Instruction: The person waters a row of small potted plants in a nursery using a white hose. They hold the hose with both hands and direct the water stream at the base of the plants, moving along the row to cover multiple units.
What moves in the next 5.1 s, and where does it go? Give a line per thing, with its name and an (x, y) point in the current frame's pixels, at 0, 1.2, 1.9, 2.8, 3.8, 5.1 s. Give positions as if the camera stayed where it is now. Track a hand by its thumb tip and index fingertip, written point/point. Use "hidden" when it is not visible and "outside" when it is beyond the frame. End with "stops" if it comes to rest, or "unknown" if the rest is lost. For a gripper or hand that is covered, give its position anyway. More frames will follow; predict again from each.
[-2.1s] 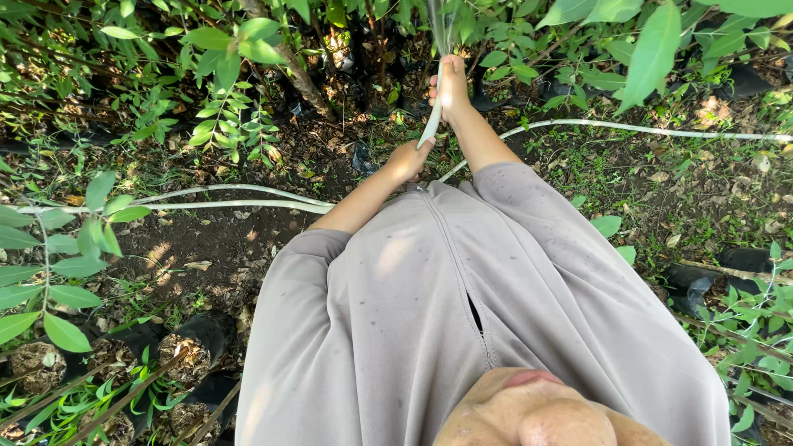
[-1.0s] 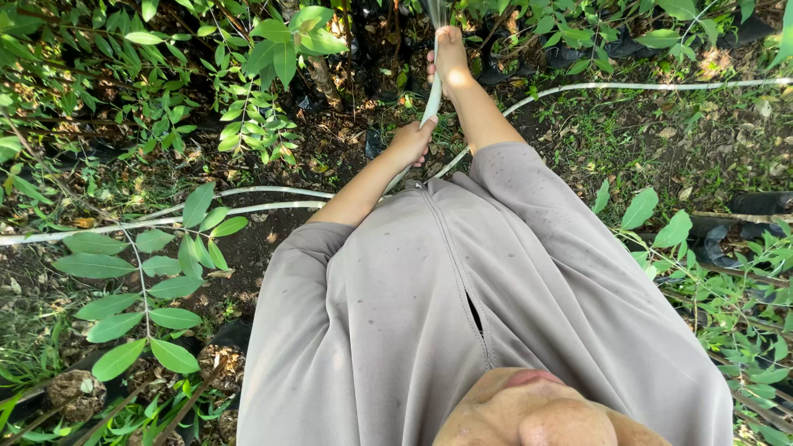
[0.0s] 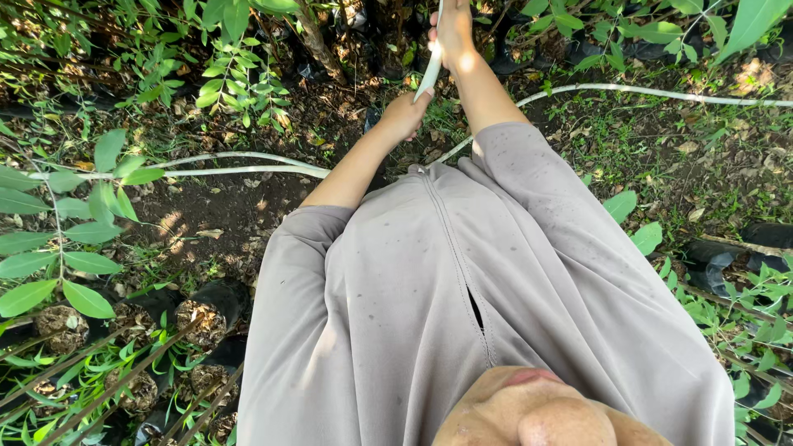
white garden hose: (430, 74) (437, 71) (432, 64) (431, 66) (434, 55) (433, 47)
left hand: (430, 90)/(423, 114) (437, 88)/(428, 107) (433, 80)/(425, 103) (432, 81)/(424, 102) (435, 70)/(428, 91) (434, 65)/(427, 84)

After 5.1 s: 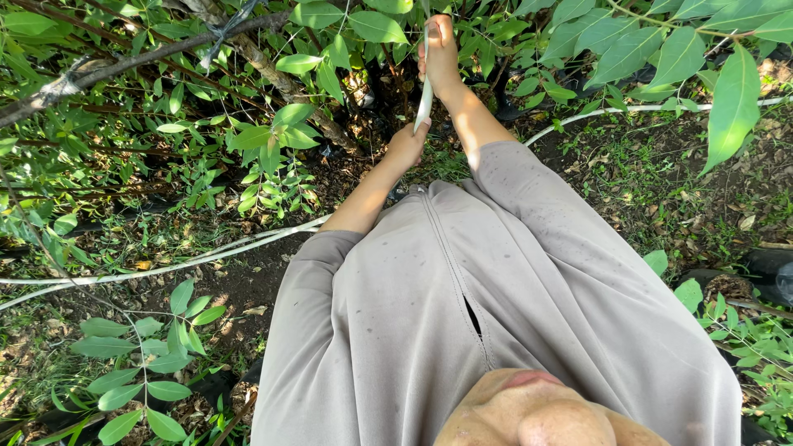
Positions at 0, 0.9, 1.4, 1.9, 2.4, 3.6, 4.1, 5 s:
white garden hose: (424, 105) (425, 118) (424, 120) (425, 121) (424, 122) (439, 131) stops
left hand: (428, 119)/(426, 136) (428, 132)/(426, 149) (428, 135)/(426, 151) (429, 138)/(425, 150) (428, 136)/(426, 152) (443, 146)/(436, 161) stops
right hand: (431, 25)/(424, 28) (433, 41)/(427, 44) (433, 43)/(426, 47) (434, 47)/(426, 48) (433, 46)/(427, 47) (449, 57)/(442, 58) stops

